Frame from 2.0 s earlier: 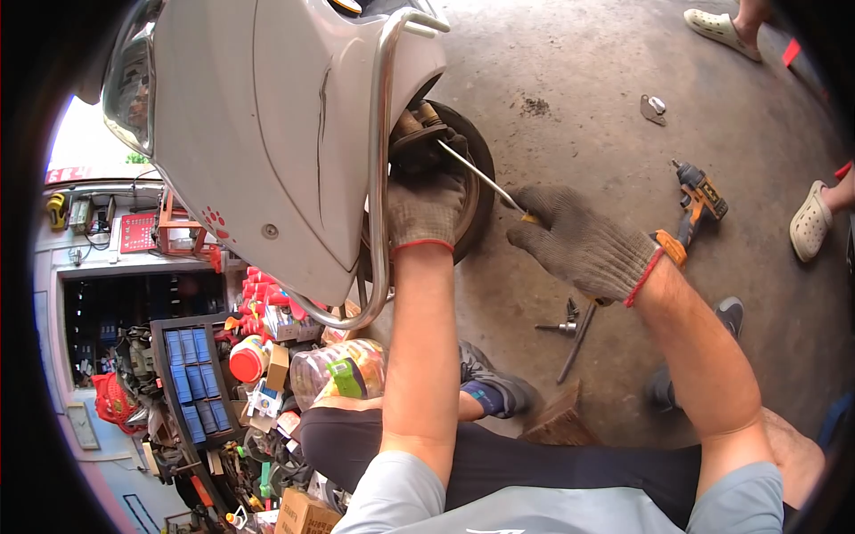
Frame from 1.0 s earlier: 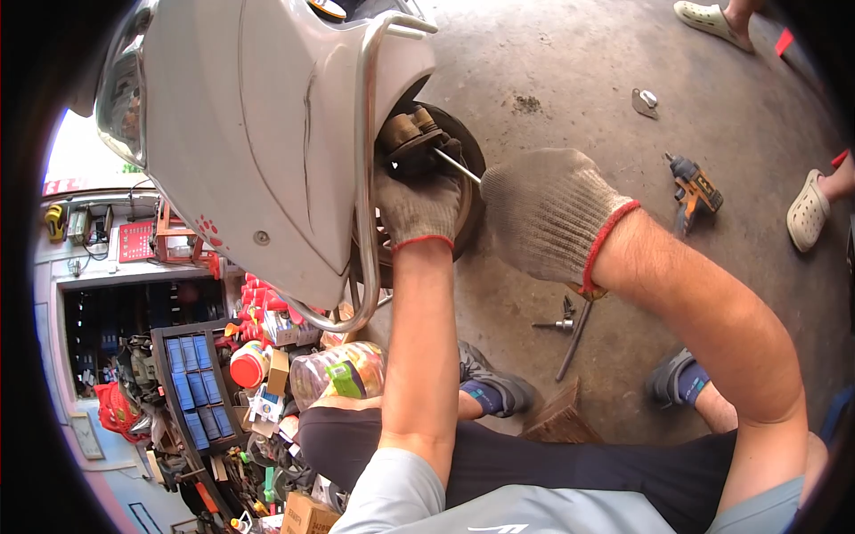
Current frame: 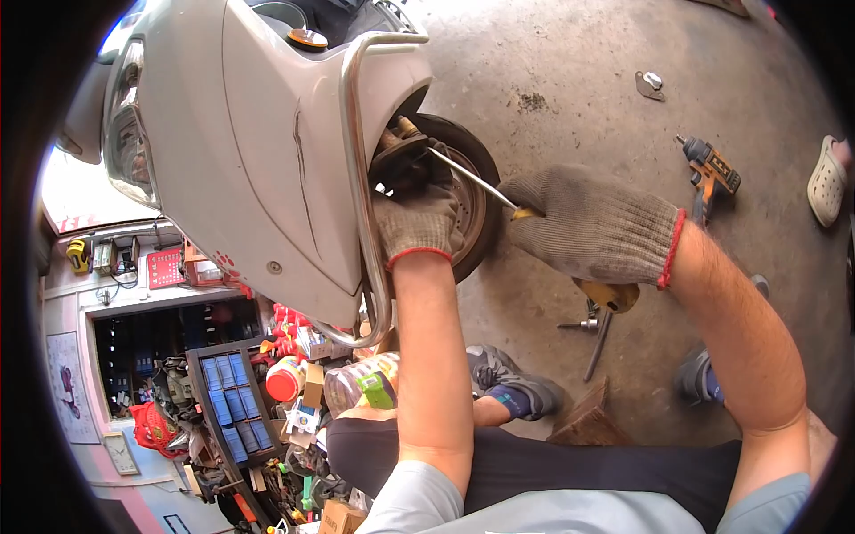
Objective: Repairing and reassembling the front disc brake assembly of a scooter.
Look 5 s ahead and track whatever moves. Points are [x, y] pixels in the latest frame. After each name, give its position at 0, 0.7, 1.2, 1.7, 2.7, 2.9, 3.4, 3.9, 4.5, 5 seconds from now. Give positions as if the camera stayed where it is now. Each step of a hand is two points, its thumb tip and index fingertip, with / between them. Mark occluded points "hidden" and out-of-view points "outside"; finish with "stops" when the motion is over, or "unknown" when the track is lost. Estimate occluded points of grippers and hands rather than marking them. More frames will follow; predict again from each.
yellow-handled screwdriver: [520, 212] [474, 195] [466, 195] [475, 202] [465, 194] [462, 193] [475, 198] [506, 210] [484, 184] [475, 170]
left hand: [360, 163]/[375, 134] [363, 170]/[388, 143] [374, 167]/[395, 147] [376, 160]/[398, 144] [370, 162]/[397, 141] [370, 164]/[395, 142] [369, 163]/[394, 141] [371, 157]/[395, 124] [374, 147]/[397, 123] [374, 146]/[398, 117]
right hand: [521, 238]/[511, 227] [497, 241]/[503, 226] [496, 241]/[500, 239] [500, 246]/[505, 242] [487, 246]/[491, 241] [487, 243]/[490, 237] [470, 226]/[480, 223] [490, 227]/[486, 208] [506, 219]/[500, 192] [513, 206]/[498, 183]

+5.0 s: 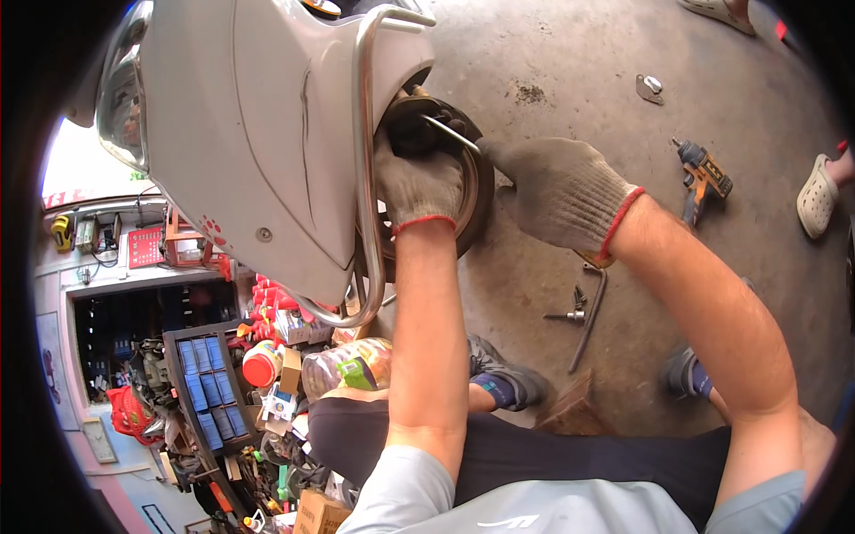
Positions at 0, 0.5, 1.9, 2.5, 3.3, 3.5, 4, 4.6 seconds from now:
yellow-handled screwdriver: [477, 150] [518, 187] [513, 210] [575, 214] [586, 172] [564, 167] [538, 161] [531, 154]
brake caliper: [412, 123] [418, 126] [437, 111] [446, 116] [440, 125] [442, 124] [439, 124] [449, 118]
left hand: [372, 119]/[400, 92] [381, 126]/[405, 100] [401, 102]/[428, 96] [408, 106]/[439, 101] [403, 116]/[429, 111] [409, 113]/[429, 106] [401, 104]/[407, 101] [416, 107]/[425, 104]
right hand: [513, 187]/[498, 165] [501, 191]/[496, 172] [474, 164]/[455, 173] [535, 179]/[521, 169] [619, 219]/[591, 160] [594, 196]/[570, 150] [563, 196]/[551, 150] [565, 179]/[538, 138]

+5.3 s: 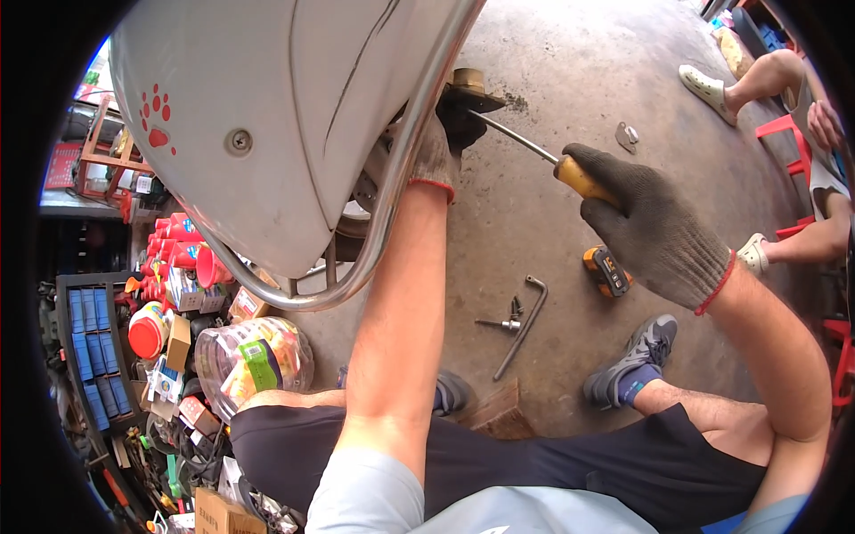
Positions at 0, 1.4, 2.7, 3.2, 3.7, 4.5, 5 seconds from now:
yellow-handled screwdriver: [568, 170] [589, 197] [571, 195] [571, 212] [597, 199] [567, 196] [560, 201]
brake caliper: [466, 96] [461, 106] [454, 116] [449, 119] [447, 97] [425, 90] [430, 85]
left hand: [436, 70]/[450, 71] [426, 86]/[446, 79] [415, 89]/[433, 84] [398, 94]/[429, 82] [400, 74]/[423, 106] [360, 89]/[402, 56] [373, 92]/[406, 60]
right hand: [594, 196]/[579, 157] [611, 217]/[596, 207] [594, 208]/[584, 220] [598, 235]/[582, 226] [620, 235]/[603, 232] [596, 225]/[570, 205] [580, 221]/[561, 238]

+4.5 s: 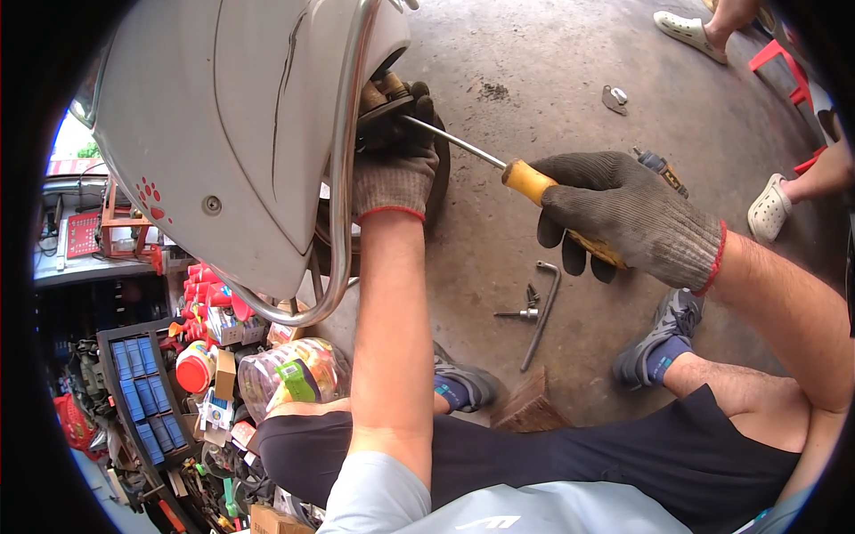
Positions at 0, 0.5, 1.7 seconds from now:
yellow-handled screwdriver: [518, 176] [506, 183] [529, 197]
left hand: [326, 122]/[352, 83] [339, 121]/[359, 85] [335, 127]/[360, 107]
right hand: [545, 200]/[533, 184] [527, 199]/[521, 219] [549, 226]/[539, 207]

